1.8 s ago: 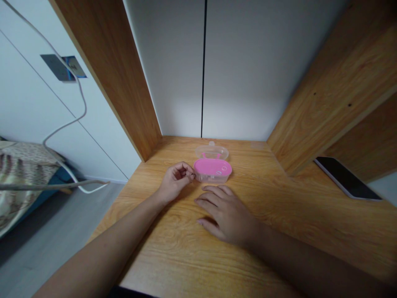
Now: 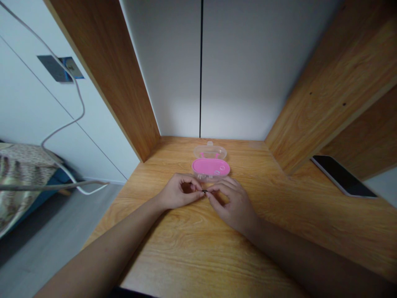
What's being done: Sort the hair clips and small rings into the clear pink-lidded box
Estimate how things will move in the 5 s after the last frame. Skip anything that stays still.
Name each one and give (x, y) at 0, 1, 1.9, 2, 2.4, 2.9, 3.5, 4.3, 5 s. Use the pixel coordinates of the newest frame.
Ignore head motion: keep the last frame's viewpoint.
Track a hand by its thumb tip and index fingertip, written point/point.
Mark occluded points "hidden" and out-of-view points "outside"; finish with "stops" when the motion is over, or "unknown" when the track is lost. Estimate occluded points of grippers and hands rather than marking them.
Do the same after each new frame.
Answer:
left hand: (205, 194)/(202, 194) (207, 200)/(205, 199) (204, 191)/(205, 195) (204, 190)/(205, 194) (206, 192)/(207, 195) (205, 192)/(208, 196) (206, 194)/(204, 198) (205, 194)/(202, 196) (203, 186)/(199, 189)

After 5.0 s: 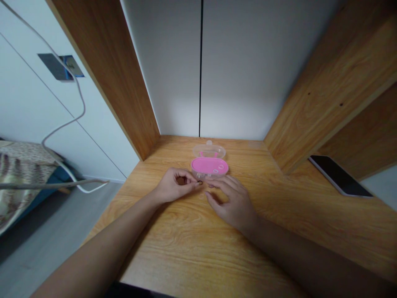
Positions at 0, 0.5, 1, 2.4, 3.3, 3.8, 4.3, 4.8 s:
small black ring: (200, 183) (200, 163) stops
left hand: (201, 185)/(198, 187) (198, 163)/(196, 166) (195, 159)/(195, 159) (201, 196)/(203, 197) (210, 181)/(210, 180) (210, 185)/(207, 181) (212, 190)/(210, 187) (211, 185)/(207, 186)
right hand: (209, 192)/(205, 185) (209, 194)/(204, 189) (212, 194)/(205, 191) (212, 192)/(209, 192) (216, 182)/(213, 180) (215, 186)/(213, 185) stops

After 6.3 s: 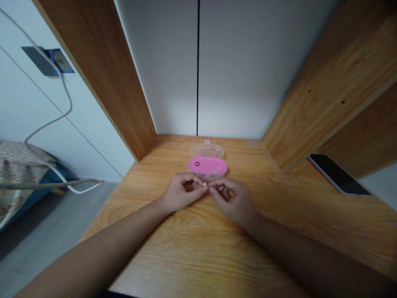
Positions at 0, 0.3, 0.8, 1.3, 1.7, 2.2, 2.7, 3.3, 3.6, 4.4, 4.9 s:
small silver ring: (205, 185) (204, 185) (206, 187) (206, 188) (208, 188) (204, 180) (210, 166) (207, 165) (207, 165) (207, 165) hidden
left hand: (209, 188)/(205, 189) (208, 190)/(204, 191) (208, 189)/(207, 191) (208, 190)/(205, 193) (209, 190)/(205, 192) (203, 181)/(202, 183) (207, 165)/(204, 169) (194, 147)/(193, 150) (200, 176)/(189, 151) (203, 182)/(184, 147) (204, 182)/(200, 158)
right hand: (211, 190)/(208, 188) (207, 193)/(202, 183) (206, 191)/(205, 185) (207, 194)/(205, 187) (210, 192)/(207, 186) (209, 190)/(207, 182) (210, 192)/(206, 190) (225, 176)/(225, 170) (213, 175)/(229, 154) (211, 181)/(232, 148) (212, 180)/(215, 165)

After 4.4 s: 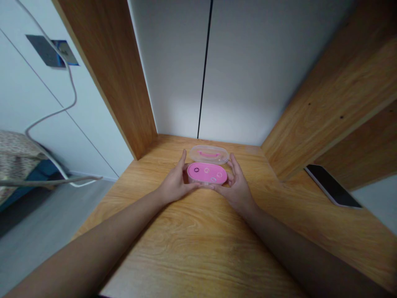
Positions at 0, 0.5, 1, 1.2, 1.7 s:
left hand: (202, 185)/(186, 149) (203, 186)/(201, 161) stops
right hand: (210, 185)/(233, 154) (212, 184)/(215, 169) stops

